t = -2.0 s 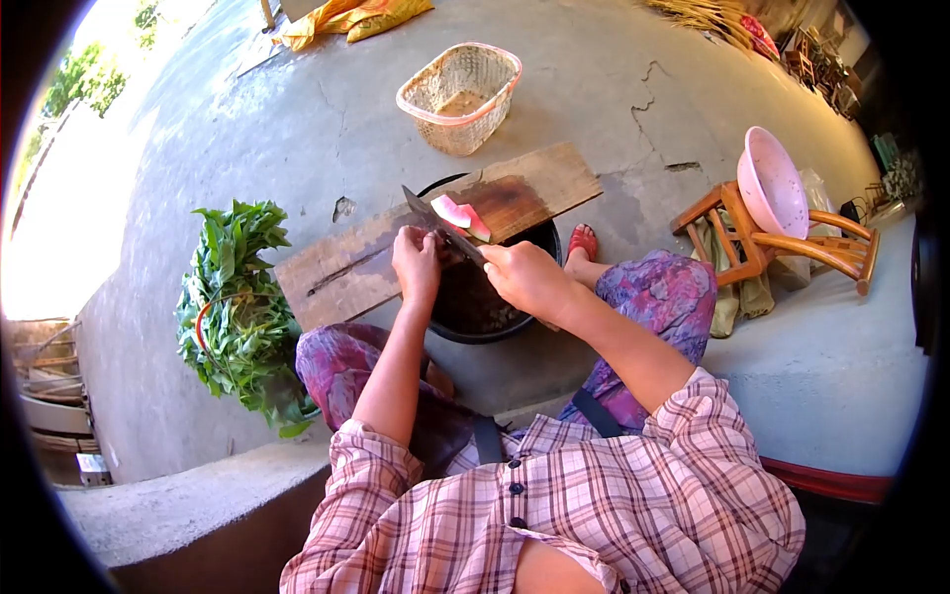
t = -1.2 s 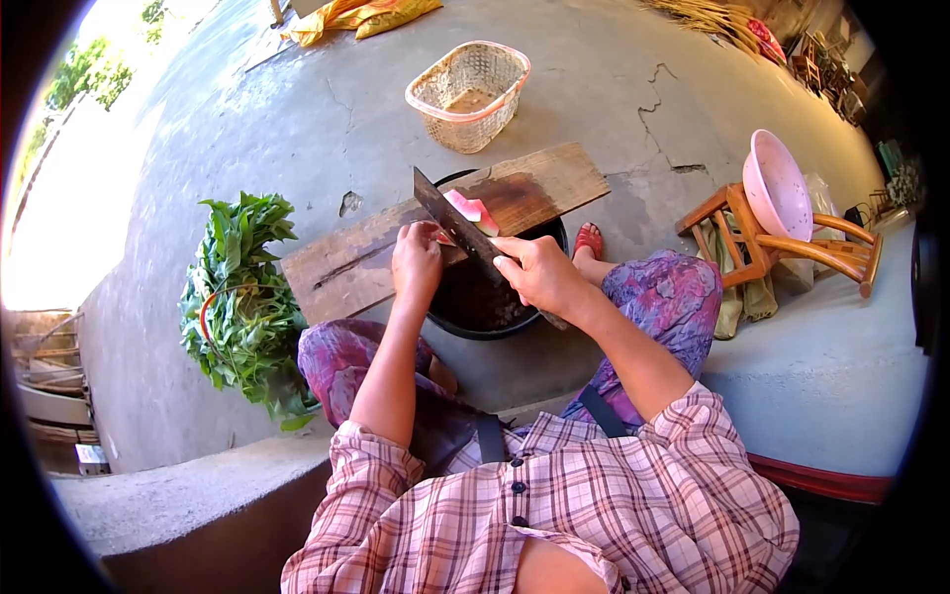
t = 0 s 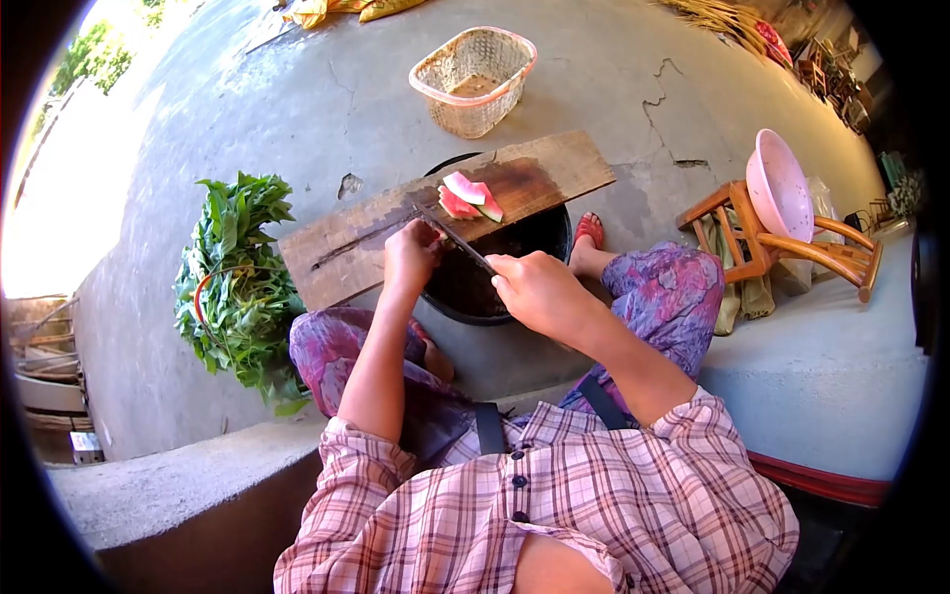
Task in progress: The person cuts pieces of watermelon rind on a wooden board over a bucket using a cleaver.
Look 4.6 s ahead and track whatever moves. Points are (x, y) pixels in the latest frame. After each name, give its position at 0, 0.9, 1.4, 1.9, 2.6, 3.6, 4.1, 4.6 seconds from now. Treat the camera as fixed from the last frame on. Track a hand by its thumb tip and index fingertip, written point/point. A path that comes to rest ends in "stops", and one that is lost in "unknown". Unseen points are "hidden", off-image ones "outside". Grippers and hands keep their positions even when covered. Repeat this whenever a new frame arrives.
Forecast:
cleaver: (459, 242) (460, 233) (464, 241) (473, 245) (455, 248) (492, 234) (521, 234) (527, 226)
left hand: (440, 240)/(434, 236) (437, 235)/(430, 237) (439, 233)/(430, 236) (430, 242)/(427, 237) (430, 241)/(417, 237) (453, 237)/(460, 234) (469, 230)/(476, 241) (450, 224)/(448, 210)
right hand: (496, 278)/(495, 270) (497, 269)/(495, 268) (500, 273)/(490, 271) (510, 277)/(495, 269) (489, 283)/(492, 277) (535, 290)/(527, 263) (557, 268)/(543, 250) (562, 268)/(554, 245)

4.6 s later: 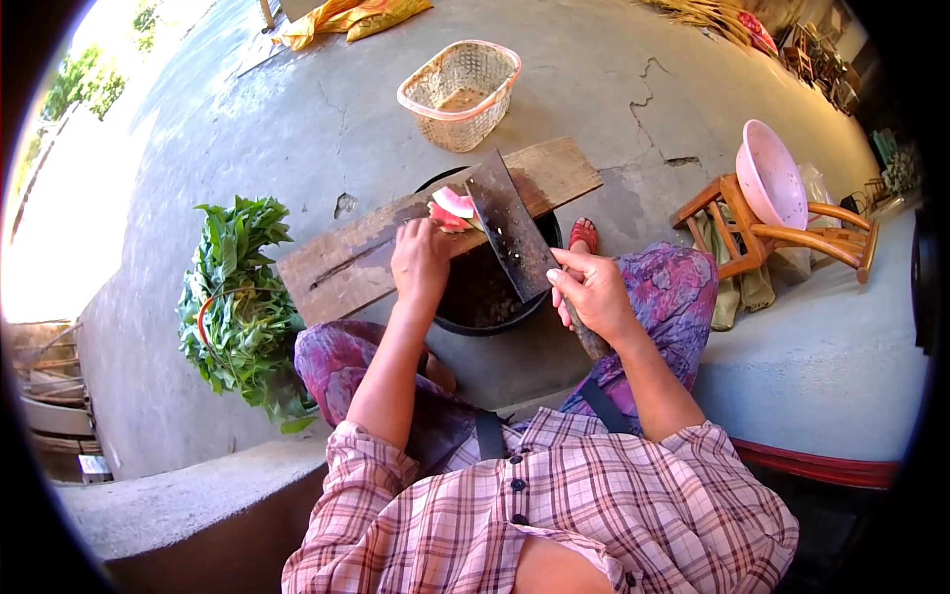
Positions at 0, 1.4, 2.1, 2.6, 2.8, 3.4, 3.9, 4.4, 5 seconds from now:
cleaver: (514, 236) (502, 241) (448, 255) (443, 241) (448, 254) (446, 249) (441, 236) (436, 240) (440, 258)
left hand: (441, 238)/(438, 225) (436, 241)/(427, 233) (430, 250)/(423, 240) (428, 252)/(423, 244) (425, 251)/(421, 247) (425, 257)/(421, 248) (426, 256)/(418, 247) stops
right hand: (550, 275)/(542, 252) (541, 286)/(532, 263) (495, 292)/(494, 282) (484, 278)/(483, 267) (490, 287)/(488, 277) (487, 286)/(482, 272) (480, 276)/(478, 268) (475, 275)/(474, 270) (472, 289)/(472, 282)

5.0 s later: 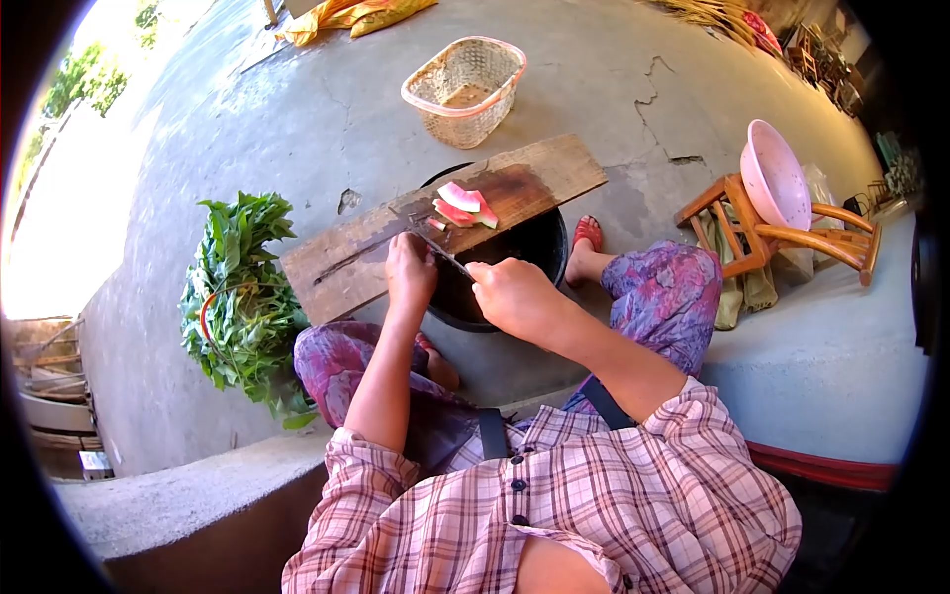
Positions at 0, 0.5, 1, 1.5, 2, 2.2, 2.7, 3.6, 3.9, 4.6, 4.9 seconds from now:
cleaver: (445, 254) (449, 250) (446, 255) (473, 227) (502, 232) (503, 241) (528, 228) (522, 233) (487, 235) (459, 241) (470, 239)
red watermelon rind piece: (453, 214) (453, 214) (453, 214) (453, 214) (453, 214) (453, 214) (453, 214) (456, 223) (446, 235) stops
left hand: (427, 248)/(417, 244) (427, 249)/(415, 246) (423, 248)/(414, 245) (432, 231)/(425, 219) (476, 263)/(471, 257) (445, 226)/(467, 231) (485, 265)/(489, 264) (447, 234)/(442, 222) (432, 243)/(424, 228) (444, 249)/(438, 230) (442, 247)/(437, 233)
right hand: (477, 285)/(477, 279) (485, 286)/(483, 282) (479, 288)/(479, 282) (511, 275)/(505, 251) (538, 278)/(529, 253) (545, 275)/(532, 260) (565, 262)/(552, 245) (557, 275)/(549, 256) (526, 277)/(516, 258) (501, 282)/(499, 267) (508, 278)/(506, 262)

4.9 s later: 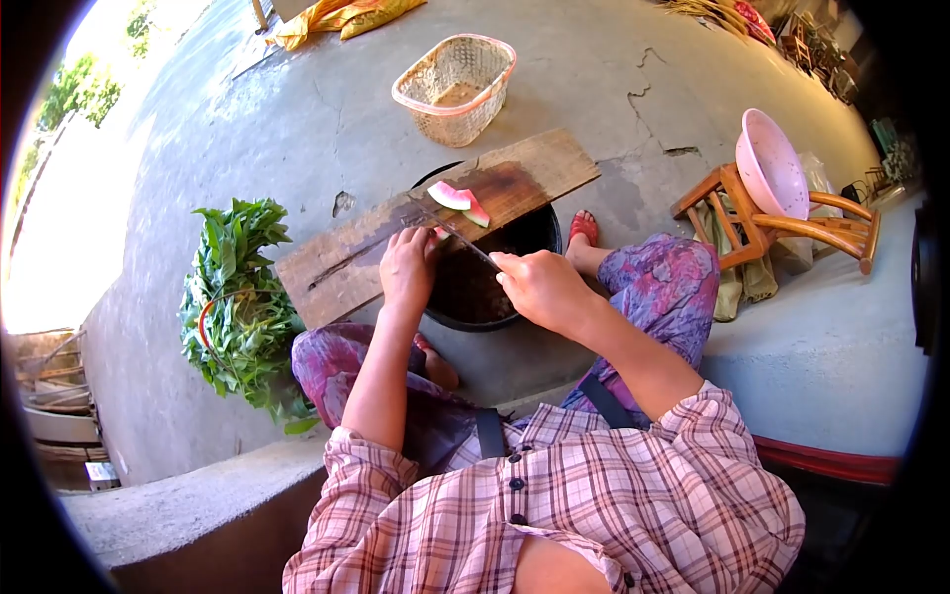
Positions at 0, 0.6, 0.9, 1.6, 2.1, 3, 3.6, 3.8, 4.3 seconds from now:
cleaver: (460, 239) (453, 235) (455, 246) (449, 242) (452, 246) (446, 254) (441, 253) (436, 238) (444, 254)
red watermelon rind piece: (438, 236) (434, 240) (433, 241) (431, 243) (433, 246) (424, 251) stops
right hand: (500, 278)/(498, 261) (495, 275)/(495, 265) (493, 282)/(497, 274) (486, 278)/(488, 272) (493, 285)/(492, 277) (483, 288)/(486, 283) (482, 289)/(484, 285) (472, 275)/(475, 272) (481, 292)/(483, 288)

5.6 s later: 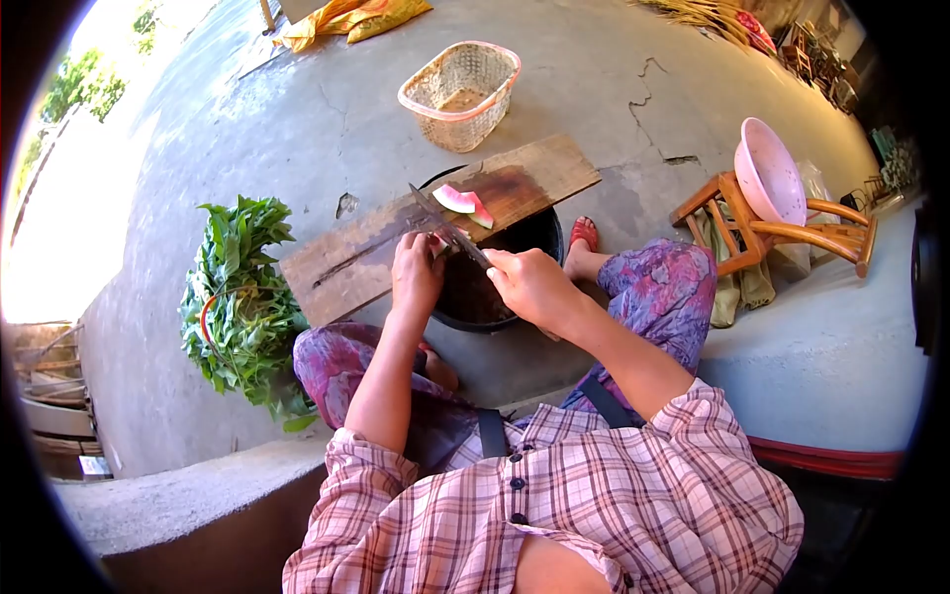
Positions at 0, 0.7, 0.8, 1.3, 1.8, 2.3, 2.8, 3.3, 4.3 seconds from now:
cleaver: (453, 232) (452, 234) (454, 239) (447, 240) (451, 249) (458, 243) (494, 229) (505, 249) (513, 239)
left hand: (437, 253)/(432, 240) (435, 255)/(431, 243) (435, 256)/(431, 245) (434, 255)/(430, 245) (433, 259)/(430, 248) (432, 253)/(428, 243) (479, 258)/(473, 239) (458, 230)/(476, 225) (449, 224)/(493, 223)
right hand: (489, 268)/(488, 263) (487, 273)/(486, 266) (492, 280)/(486, 267) (483, 277)/(482, 273) (486, 286)/(487, 283) (498, 289)/(492, 267) (533, 278)/(529, 253) (548, 272)/(533, 268) (562, 262)/(548, 262)

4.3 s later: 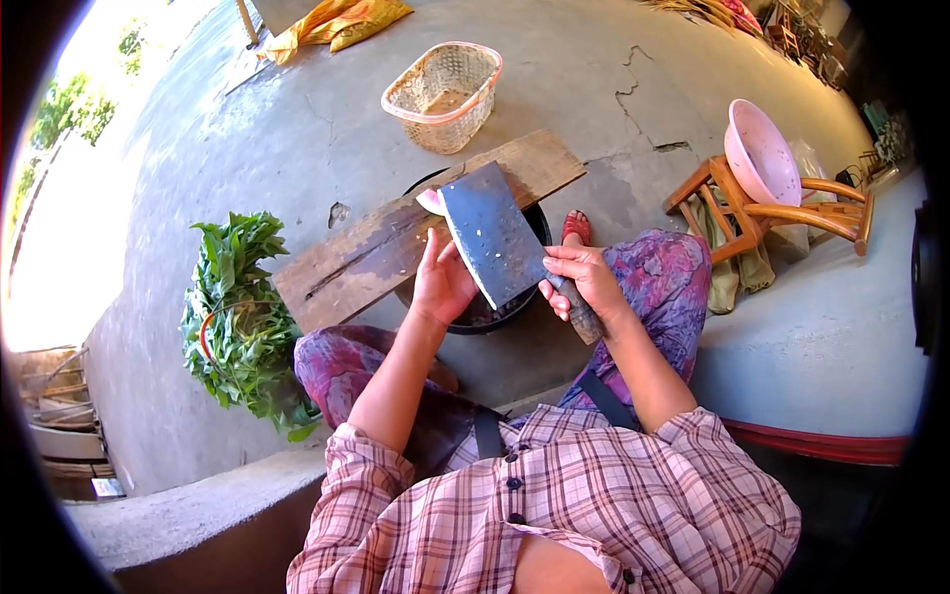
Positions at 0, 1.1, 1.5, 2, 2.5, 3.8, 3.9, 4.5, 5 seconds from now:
cleaver: (496, 241) (532, 213) (533, 216) (535, 216) (502, 233) (469, 225) (470, 232) (468, 234) (459, 221)
curved pale pink watermelon rind: (430, 200) (438, 199) (450, 201) (452, 211) (454, 224) (451, 227) (451, 229) stops
red and green watermelon rind: (464, 214) (464, 214) (467, 217) (463, 225) (457, 234) stops
left hand: (433, 229)/(477, 224) (448, 199)/(412, 203) (458, 212)/(429, 209) (468, 200)/(440, 194) (452, 240)/(443, 219) (446, 236)/(445, 225) stops
right hand: (547, 260)/(534, 261) (568, 245)/(555, 237) (566, 250)/(551, 238) (566, 252)/(552, 240) (533, 268)/(522, 249) (510, 265)/(507, 256) (510, 271)/(508, 262) (505, 271)/(505, 263) (495, 259)/(490, 248)

